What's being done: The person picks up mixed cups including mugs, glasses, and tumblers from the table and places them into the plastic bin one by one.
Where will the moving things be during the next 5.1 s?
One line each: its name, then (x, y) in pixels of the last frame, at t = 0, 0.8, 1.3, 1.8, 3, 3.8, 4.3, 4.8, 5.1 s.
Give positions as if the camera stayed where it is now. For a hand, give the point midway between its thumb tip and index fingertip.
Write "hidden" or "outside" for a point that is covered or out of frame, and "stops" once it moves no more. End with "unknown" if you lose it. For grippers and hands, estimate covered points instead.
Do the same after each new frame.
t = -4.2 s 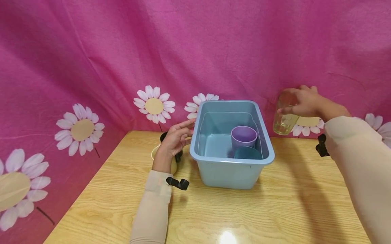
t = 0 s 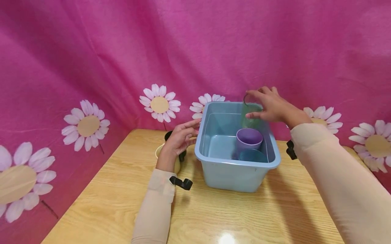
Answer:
green transparent glass: (251, 111) (249, 117) (247, 118) (247, 120) stops
right hand: (246, 106) (244, 113) (243, 117) (243, 120) (242, 125) (240, 125) (240, 125) (242, 122) (246, 117)

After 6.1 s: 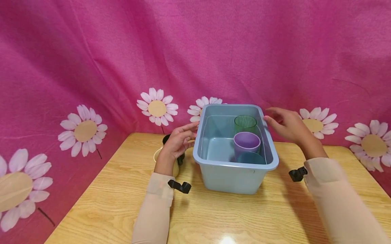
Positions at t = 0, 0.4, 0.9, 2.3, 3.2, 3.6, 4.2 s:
left hand: (200, 128) (200, 128) (200, 128) (195, 128) (186, 145) (179, 154) (176, 158)
right hand: (264, 116) (270, 122) (267, 129) (267, 133) stops

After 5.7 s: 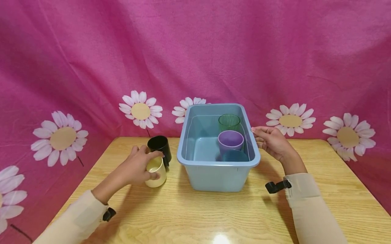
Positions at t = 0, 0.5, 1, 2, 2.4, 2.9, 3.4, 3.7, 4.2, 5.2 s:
pale yellow mug: (156, 172) (155, 168) (153, 161) (154, 133) (163, 122) (175, 119) (188, 122) (195, 124) (204, 129) (207, 146)
left hand: (165, 165) (165, 160) (163, 153) (164, 127) (173, 117) (186, 115) (198, 118) (205, 120) (213, 126) (216, 144)

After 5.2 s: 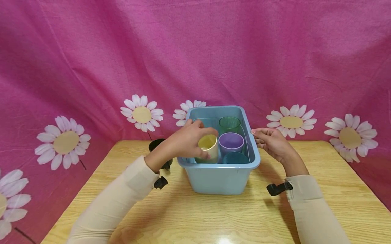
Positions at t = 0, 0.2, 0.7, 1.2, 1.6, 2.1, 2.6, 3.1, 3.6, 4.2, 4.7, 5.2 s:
pale yellow mug: (207, 148) (208, 150) (210, 154) (212, 157) (213, 158) (212, 159) (211, 160) (210, 160) stops
left hand: (216, 146) (217, 148) (217, 153) (216, 155) (218, 157) (217, 158) (217, 158) (216, 157) (218, 152) (206, 136) (185, 128) (169, 131)

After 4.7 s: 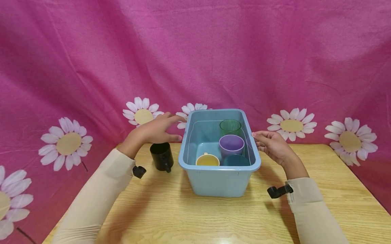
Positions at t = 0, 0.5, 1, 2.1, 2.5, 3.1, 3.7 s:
black mug: (162, 157) (162, 157) (162, 157) (162, 156) (162, 152) (162, 143) (161, 135)
left hand: (186, 130) (171, 133) (168, 144) (166, 152) (164, 148) (162, 140) (163, 131)

